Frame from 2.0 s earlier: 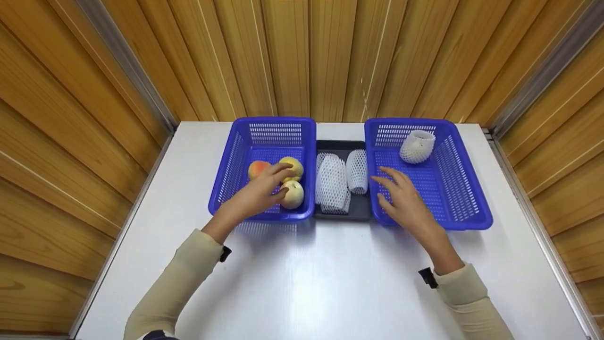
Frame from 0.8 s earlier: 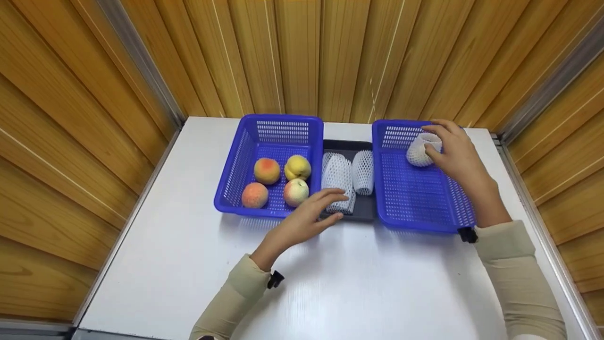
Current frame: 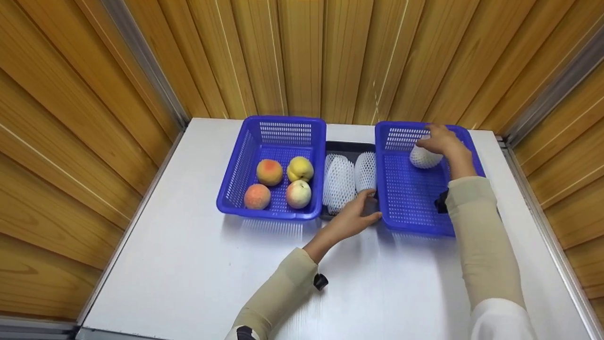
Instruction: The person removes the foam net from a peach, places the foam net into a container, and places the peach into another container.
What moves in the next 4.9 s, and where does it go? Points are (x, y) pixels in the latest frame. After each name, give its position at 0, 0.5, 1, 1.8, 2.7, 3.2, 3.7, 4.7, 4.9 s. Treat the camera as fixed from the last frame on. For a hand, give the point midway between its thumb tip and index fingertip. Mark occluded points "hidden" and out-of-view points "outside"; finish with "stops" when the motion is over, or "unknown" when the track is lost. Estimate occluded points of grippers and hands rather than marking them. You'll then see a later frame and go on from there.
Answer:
pink and cream peach: (425, 156) (424, 156) (421, 158) (416, 165) (411, 160) (409, 149) (402, 155) (371, 195) (362, 207)
white foam net: (425, 154) (424, 154) (421, 156) (416, 164) (411, 159) (409, 148) (402, 154) (370, 194) (362, 206)
left hand: (384, 205) (391, 204) (391, 205) (389, 206) (389, 207) (389, 208) (387, 207) (356, 216) (350, 233)
right hand: (429, 138) (429, 147) (423, 151) (411, 166) (407, 163) (406, 152) (401, 158) (366, 199) (359, 214)

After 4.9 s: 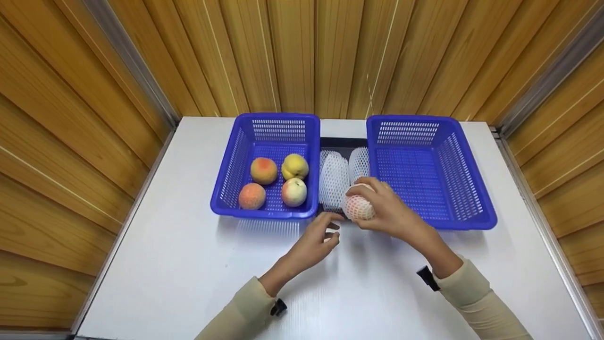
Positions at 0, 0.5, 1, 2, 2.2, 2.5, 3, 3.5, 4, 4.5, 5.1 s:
pink and cream peach: (360, 205) (345, 226) (341, 235) (342, 236) (342, 235) (340, 235) (338, 234) (340, 219) (344, 192) (339, 192) (332, 193)
white foam net: (360, 204) (345, 225) (341, 234) (343, 234) (342, 234) (340, 234) (338, 233) (340, 219) (341, 194) (337, 193) (332, 195)
left hand: (347, 230) (328, 240) (322, 239) (318, 241) (318, 241) (318, 243) (320, 243) (322, 238) (318, 209) (322, 198) (327, 201)
right hand: (356, 211) (342, 234) (340, 245) (344, 238) (338, 241) (336, 242) (335, 243) (339, 225) (348, 189) (343, 187) (336, 188)

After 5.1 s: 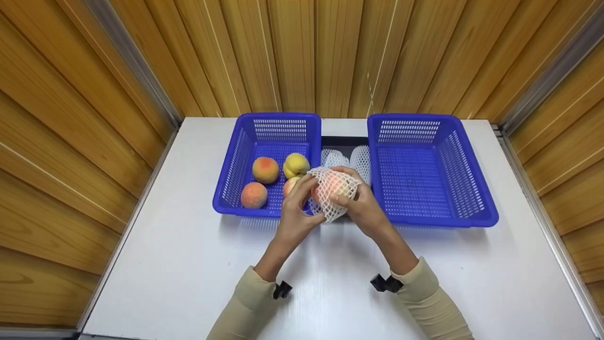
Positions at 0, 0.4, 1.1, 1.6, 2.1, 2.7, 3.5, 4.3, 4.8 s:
pink and cream peach: (333, 191) (328, 194) (320, 193) (307, 192) (289, 193) (273, 189) (268, 179) (267, 173) (278, 178)
white foam net: (333, 193) (330, 195) (331, 195) (332, 197) (355, 184) (363, 170) (343, 174) stops
left hand: (328, 199) (327, 201) (327, 199) (314, 196) (297, 195) (282, 190) (276, 182) (276, 176) (285, 181)
right hand: (337, 186) (333, 189) (336, 191) (343, 192) (373, 182) (384, 175) (339, 182) (341, 191) (341, 193)

